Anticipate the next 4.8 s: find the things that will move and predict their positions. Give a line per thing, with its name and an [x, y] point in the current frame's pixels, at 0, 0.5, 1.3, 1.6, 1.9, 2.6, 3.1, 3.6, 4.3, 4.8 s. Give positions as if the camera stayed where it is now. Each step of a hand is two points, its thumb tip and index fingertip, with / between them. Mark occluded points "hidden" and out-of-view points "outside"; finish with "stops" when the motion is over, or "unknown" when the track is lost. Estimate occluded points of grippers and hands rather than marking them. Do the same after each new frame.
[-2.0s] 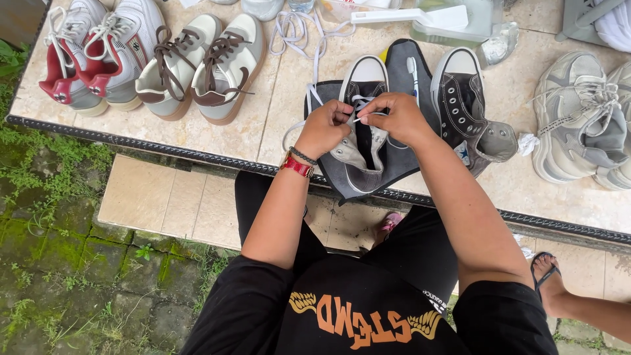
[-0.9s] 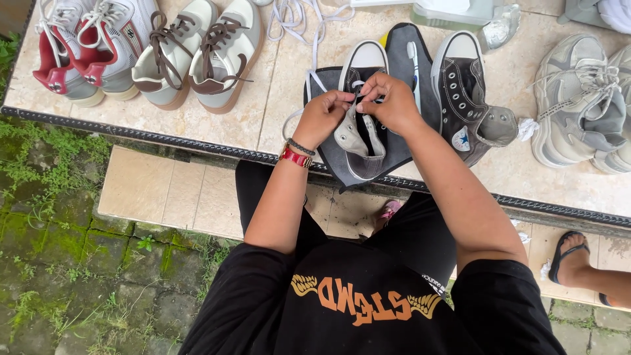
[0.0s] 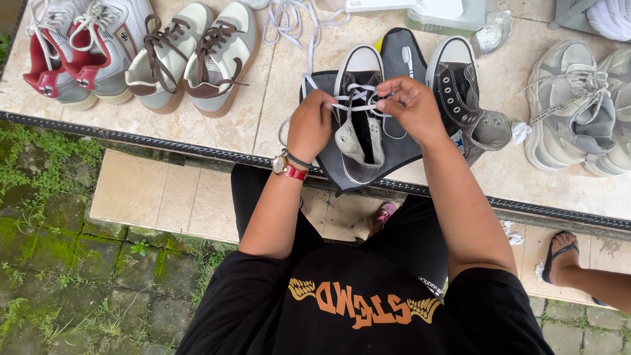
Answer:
left hand: [327, 104]/[333, 105] [234, 84]/[232, 79] [328, 106]/[333, 108] [316, 104]/[322, 92] [346, 111]/[346, 107] [296, 106]/[296, 100] [344, 114]/[344, 111] [309, 110]/[309, 110] [350, 115]/[351, 111] [342, 115]/[342, 116]
right hand: [376, 105]/[380, 87] [397, 95]/[405, 82] [390, 108]/[396, 96] [384, 112]/[391, 100] [381, 112]/[386, 102] [382, 109]/[388, 101] [379, 112]/[383, 101] [380, 111]/[384, 100] [378, 123]/[366, 106] [377, 118]/[380, 122]

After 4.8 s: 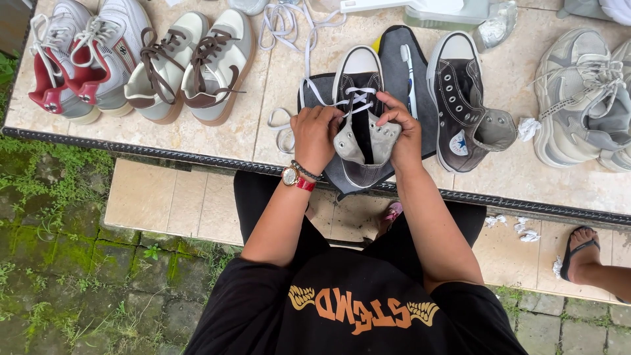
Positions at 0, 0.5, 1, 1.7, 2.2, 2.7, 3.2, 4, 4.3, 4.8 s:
white shoelace: [358, 100] [358, 100] [360, 98] [361, 97] [366, 92] [366, 89] [361, 94] [361, 89] [364, 88] [360, 92]
left hand: [341, 118]/[341, 119] [336, 108]/[334, 101] [353, 89]/[347, 94] [356, 72]/[354, 70] [366, 99]/[365, 96] [374, 67]/[375, 82] [353, 49]/[363, 49] [351, 56]/[359, 51] [365, 65]/[373, 61] [305, 52]/[316, 55]
right hand: [377, 119]/[380, 124] [378, 119]/[380, 124] [381, 119]/[381, 125] [371, 88]/[368, 88] [374, 78]/[368, 80] [360, 91]/[357, 89] [373, 83]/[372, 60] [381, 75]/[389, 48] [372, 82]/[369, 93] [390, 93]/[386, 101]

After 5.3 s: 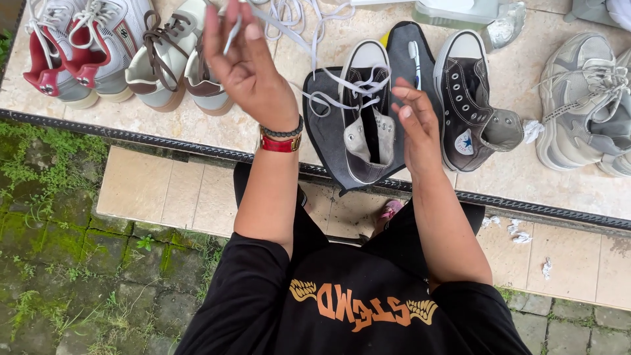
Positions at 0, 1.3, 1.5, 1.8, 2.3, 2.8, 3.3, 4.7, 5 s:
white shoelace: [359, 87] [371, 89] [371, 88] [372, 88] [371, 86] [368, 86] [369, 86] [366, 90] [368, 92]
left hand: [255, 33]/[212, 15] [369, 109]/[367, 110] [367, 107]/[366, 109] [368, 109]/[368, 109] [374, 110]/[372, 109] [378, 108]/[376, 110] [378, 111]/[378, 109] [357, 105]/[340, 77] [359, 110]/[343, 79]
right hand: [403, 110]/[396, 92] [389, 114]/[396, 105] [390, 115]/[397, 106] [391, 115]/[398, 106] [391, 114]/[398, 107] [387, 110]/[389, 102] [392, 105]/[393, 104] [420, 86]/[417, 85] [422, 81]/[422, 83]

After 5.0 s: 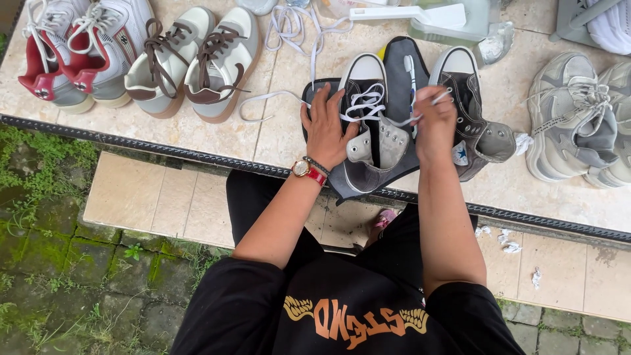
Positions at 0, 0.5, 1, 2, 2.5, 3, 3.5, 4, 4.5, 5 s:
left hand: [358, 122]/[343, 91] [359, 120]/[345, 95] [358, 119]/[349, 95] [354, 117]/[348, 121] [351, 118]/[348, 121] [349, 114]/[349, 115] [357, 95]/[363, 95] [359, 93]/[362, 93] [349, 95]/[350, 96] [355, 111]/[354, 103]
right hand: [420, 95]/[420, 97] [409, 109]/[408, 112] [382, 122]/[383, 114] [385, 120]/[386, 118] [385, 120]/[384, 118] [388, 122]/[386, 125] [384, 126]/[389, 129] [386, 124]/[389, 126] [390, 121]/[388, 125] [391, 118]/[387, 121]

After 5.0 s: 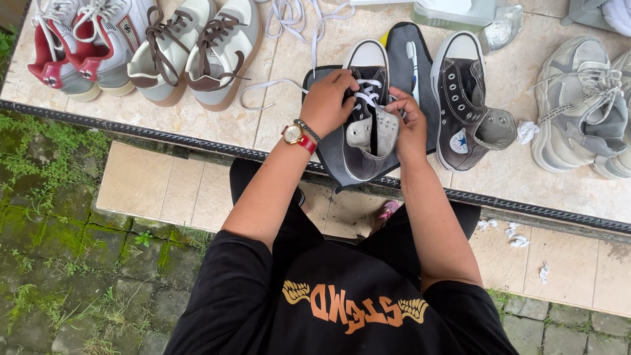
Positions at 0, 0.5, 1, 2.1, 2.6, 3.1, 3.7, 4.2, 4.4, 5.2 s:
left hand: [353, 98]/[353, 90] [357, 98]/[354, 89] [363, 101]/[352, 91] [356, 91]/[353, 92] [356, 100]/[351, 94] [350, 104]/[346, 107] [351, 105]/[348, 106] [363, 110]/[346, 114] [369, 128]/[349, 125] [343, 105]/[349, 98]
right hand: [390, 105]/[386, 108] [373, 99]/[377, 91] [378, 97]/[380, 91] [377, 96]/[379, 89] [377, 94]/[378, 88] [383, 95]/[382, 91] [383, 103]/[383, 106] [390, 99]/[387, 99] [383, 99]/[376, 98] [397, 116]/[389, 119]

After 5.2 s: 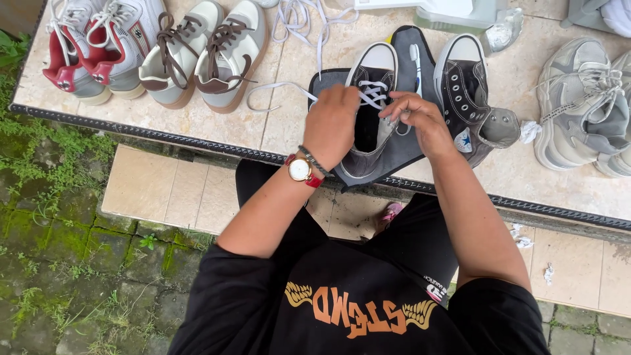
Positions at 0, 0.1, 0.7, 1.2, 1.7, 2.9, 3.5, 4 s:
white shoelace: [373, 94] [372, 92] [374, 98] [373, 99] [387, 103] [380, 87] stops
left hand: [348, 110]/[354, 103] [372, 116]/[377, 119] [370, 120]/[369, 123] [385, 135]/[370, 132] [381, 110]/[377, 106] [373, 110]/[370, 96] [367, 101]/[375, 87] [371, 113]/[385, 106]
right hand: [402, 119]/[393, 122] [398, 114]/[389, 120] [392, 107]/[391, 124] [392, 106]/[394, 124] [386, 128]/[387, 109] [376, 109]/[388, 89] [391, 105]/[393, 95] [396, 124]/[392, 106]

